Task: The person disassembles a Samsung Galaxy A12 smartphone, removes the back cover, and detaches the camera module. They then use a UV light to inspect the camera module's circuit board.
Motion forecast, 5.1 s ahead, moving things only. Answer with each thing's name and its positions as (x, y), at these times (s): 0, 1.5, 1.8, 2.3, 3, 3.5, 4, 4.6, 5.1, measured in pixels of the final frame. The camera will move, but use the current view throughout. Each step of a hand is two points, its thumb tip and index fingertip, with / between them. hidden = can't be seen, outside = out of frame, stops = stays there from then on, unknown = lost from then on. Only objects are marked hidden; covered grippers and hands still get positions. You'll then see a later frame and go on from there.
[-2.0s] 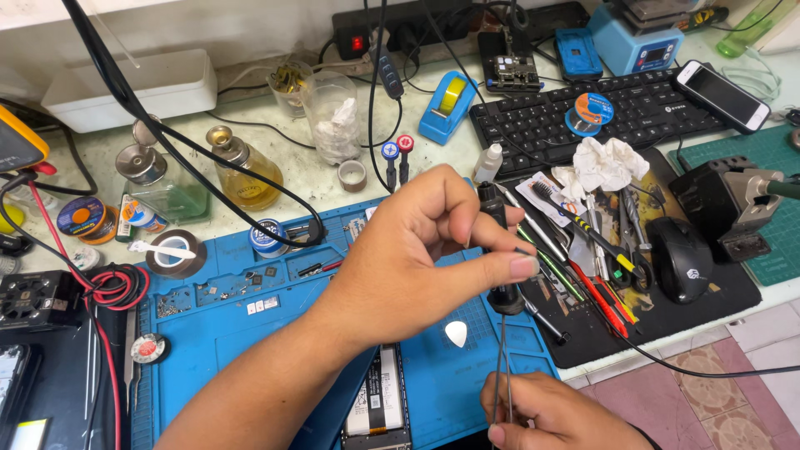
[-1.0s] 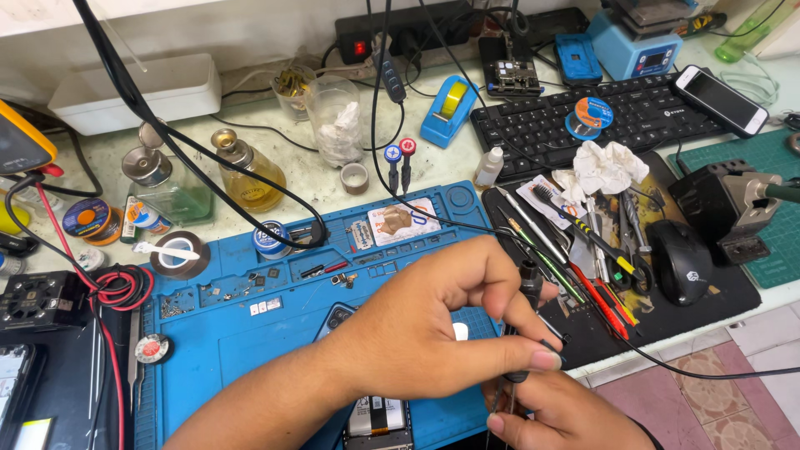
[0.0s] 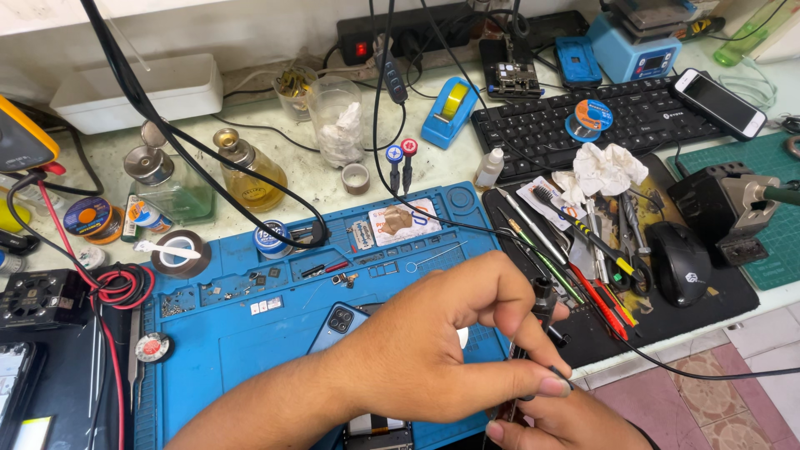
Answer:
curved metal tweezers with holes: (501, 410) (569, 387) (633, 375) (647, 383) (709, 353) (617, 227) (595, 227) (607, 229) (536, 251)
black glue syringe: (535, 325) (500, 238) (492, 234) (495, 235) (483, 229) stops
small black phone component: (560, 375) (539, 272) (533, 243) (520, 251) (414, 278) (323, 302) (338, 308) (342, 313) (342, 321)
left hand: (547, 387)/(496, 336) (532, 283)/(490, 241) (528, 255)/(502, 217) (517, 260)/(505, 221) (495, 270)/(478, 236) (322, 315)/(280, 292) (333, 320)/(312, 303) (339, 326)/(315, 311) (337, 333)/(303, 316)
right hand: (494, 415)/(499, 399) (541, 427)/(550, 420) (593, 418)/(598, 411) (607, 419)/(609, 410) (629, 381)/(625, 373) (540, 215)/(557, 208) (524, 213)/(541, 209) (529, 210)/(547, 205) (477, 261)/(477, 247)

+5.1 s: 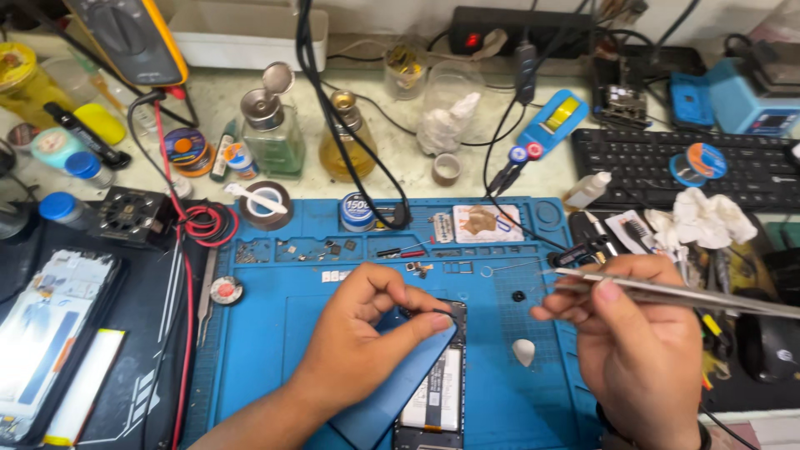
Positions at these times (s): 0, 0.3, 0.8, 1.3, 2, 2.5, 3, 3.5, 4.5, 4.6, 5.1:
curved metal tweezers with holes: (685, 295) (610, 321) (592, 342) (595, 345) (593, 345) (591, 346) (591, 350) (589, 356) stops
small black phone component: (444, 314) (449, 343) (450, 354) stops
left hand: (435, 325)/(406, 299) (440, 355)/(398, 322) (441, 371)/(395, 331) (445, 372)/(402, 326) (444, 374)/(402, 329) stops
right hand: (606, 289)/(607, 274) (537, 328)/(536, 313) (521, 349)/(522, 330) (521, 352)/(527, 330) (525, 353)/(529, 339) (522, 354)/(526, 338) (521, 356)/(525, 345) (522, 357)/(523, 348) (527, 359)/(530, 345) stops

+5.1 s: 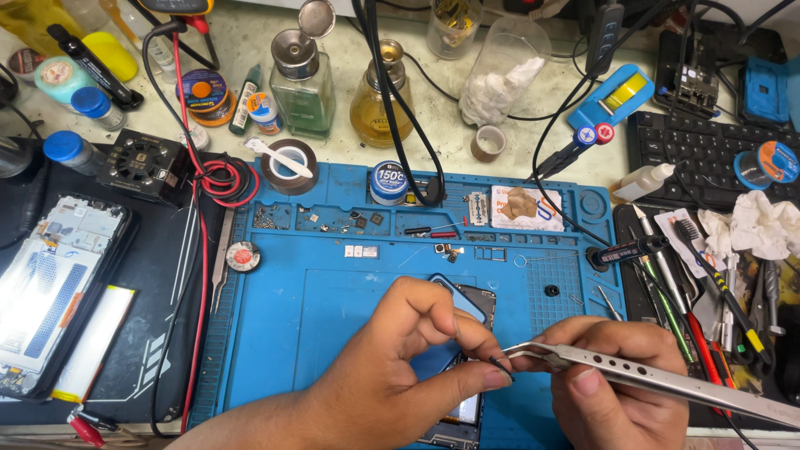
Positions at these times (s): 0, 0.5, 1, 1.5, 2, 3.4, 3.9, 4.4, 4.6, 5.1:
curved metal tweezers with holes: (662, 380) (693, 401) (774, 367) outside outside (716, 341) (676, 368) stops
small black phone component: (501, 366) (498, 371) (501, 375) (465, 335) (462, 315) (486, 345) (493, 373) stops
left hand: (490, 383)/(453, 330) (489, 385)/(446, 328) (485, 386)/(441, 332) (452, 349)/(406, 296) (449, 330)/(411, 281) (468, 358)/(426, 304) (474, 388)/(432, 328) (476, 394)/(435, 331) (476, 394)/(434, 331) (476, 391)/(439, 326)
right hand: (584, 374)/(589, 355) (637, 392)/(614, 394) (764, 378)/(738, 371) (756, 279)/(776, 294) (731, 264)/(750, 272) (659, 345)/(641, 321) (612, 378)/(594, 345) (619, 381)/(596, 352) (618, 382)/(594, 352) (611, 384)/(592, 353)

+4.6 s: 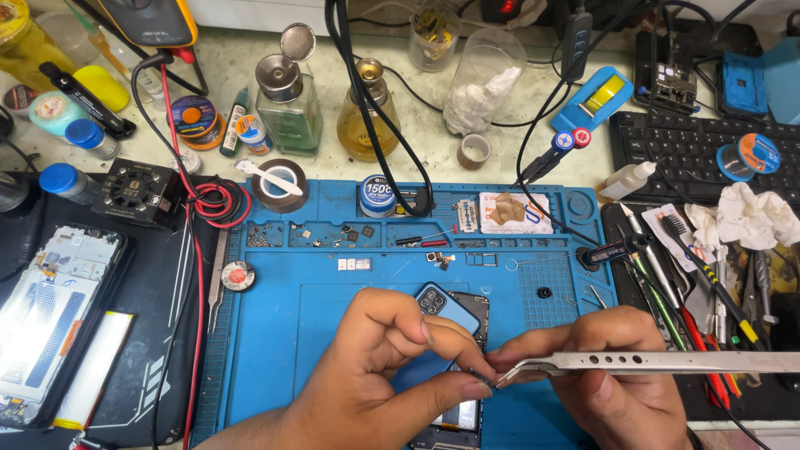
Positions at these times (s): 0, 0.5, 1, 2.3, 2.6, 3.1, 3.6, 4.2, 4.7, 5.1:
curved metal tweezers with holes: (656, 361) (652, 364) (642, 373) (645, 362) (651, 359) (650, 342) (635, 335) hidden (545, 373) (511, 377)
small black phone component: (482, 379) (483, 377) (481, 376) hidden (481, 375) (481, 367) (477, 357) (477, 358) (418, 274) (412, 277)
right hand: (601, 377)/(579, 348) (595, 378)/(577, 349) (596, 384)/(579, 351) (597, 379)/(576, 350) (598, 379)/(577, 350) (599, 363)/(574, 336) (587, 352)/(563, 328) (577, 361)/(575, 355) (578, 379)/(594, 381) unknown

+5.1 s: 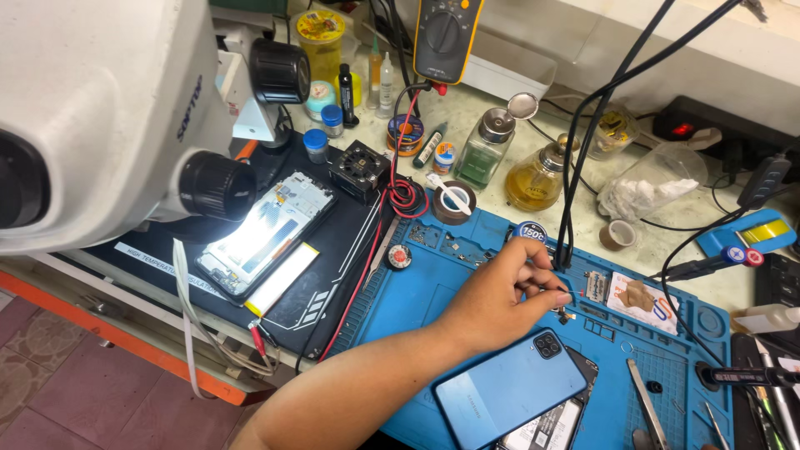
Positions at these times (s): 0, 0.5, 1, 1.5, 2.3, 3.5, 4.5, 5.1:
small black phone component: (562, 292) (565, 286) hidden hidden hidden (454, 329) (440, 325) (435, 327)
black cube UV lamp with fan: (359, 169) (359, 169) (359, 169) (341, 164) (564, 278) (497, 312) (484, 321) (474, 320)
left hand: (564, 297)/(549, 267) (565, 294)/(541, 265) (542, 305)/(553, 276) (544, 308)/(552, 277) (563, 309)/(556, 278) (451, 338)/(430, 311) (442, 335)/(428, 303) (436, 341)/(434, 274)

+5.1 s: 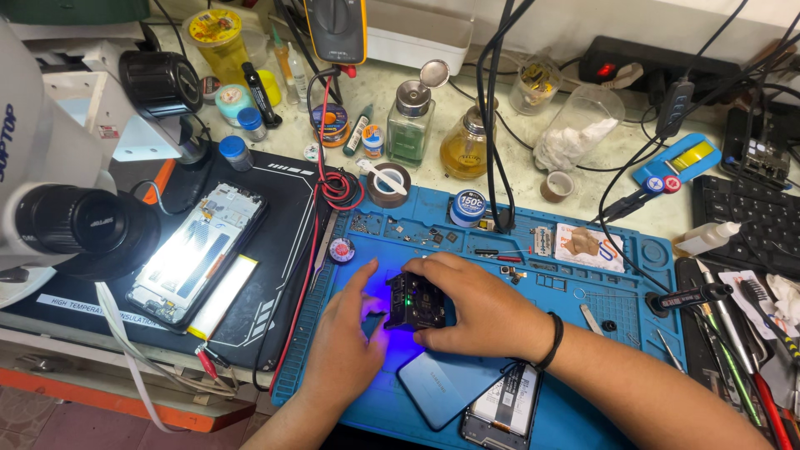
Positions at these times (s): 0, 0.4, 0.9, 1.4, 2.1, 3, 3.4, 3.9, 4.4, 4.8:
small black phone component: (379, 314) (378, 314) (380, 314) (393, 310) (405, 318) (394, 317) stops
black cube UV lamp with fan: (416, 301) (415, 301) (417, 291) (427, 297) (438, 298) (430, 300) (439, 297) stops
left hand: (383, 328)/(371, 262) (382, 334)/(366, 259) (385, 327)/(367, 257) (394, 318)/(370, 257) (393, 325)/(374, 265) (396, 326)/(381, 294) stops
right hand: (421, 343)/(407, 273) (416, 342)/(403, 270) (419, 332)/(409, 262) (427, 337)/(420, 271) (437, 342)/(441, 265) (428, 342)/(437, 269) (435, 338)/(446, 262) (434, 339)/(445, 264) stops

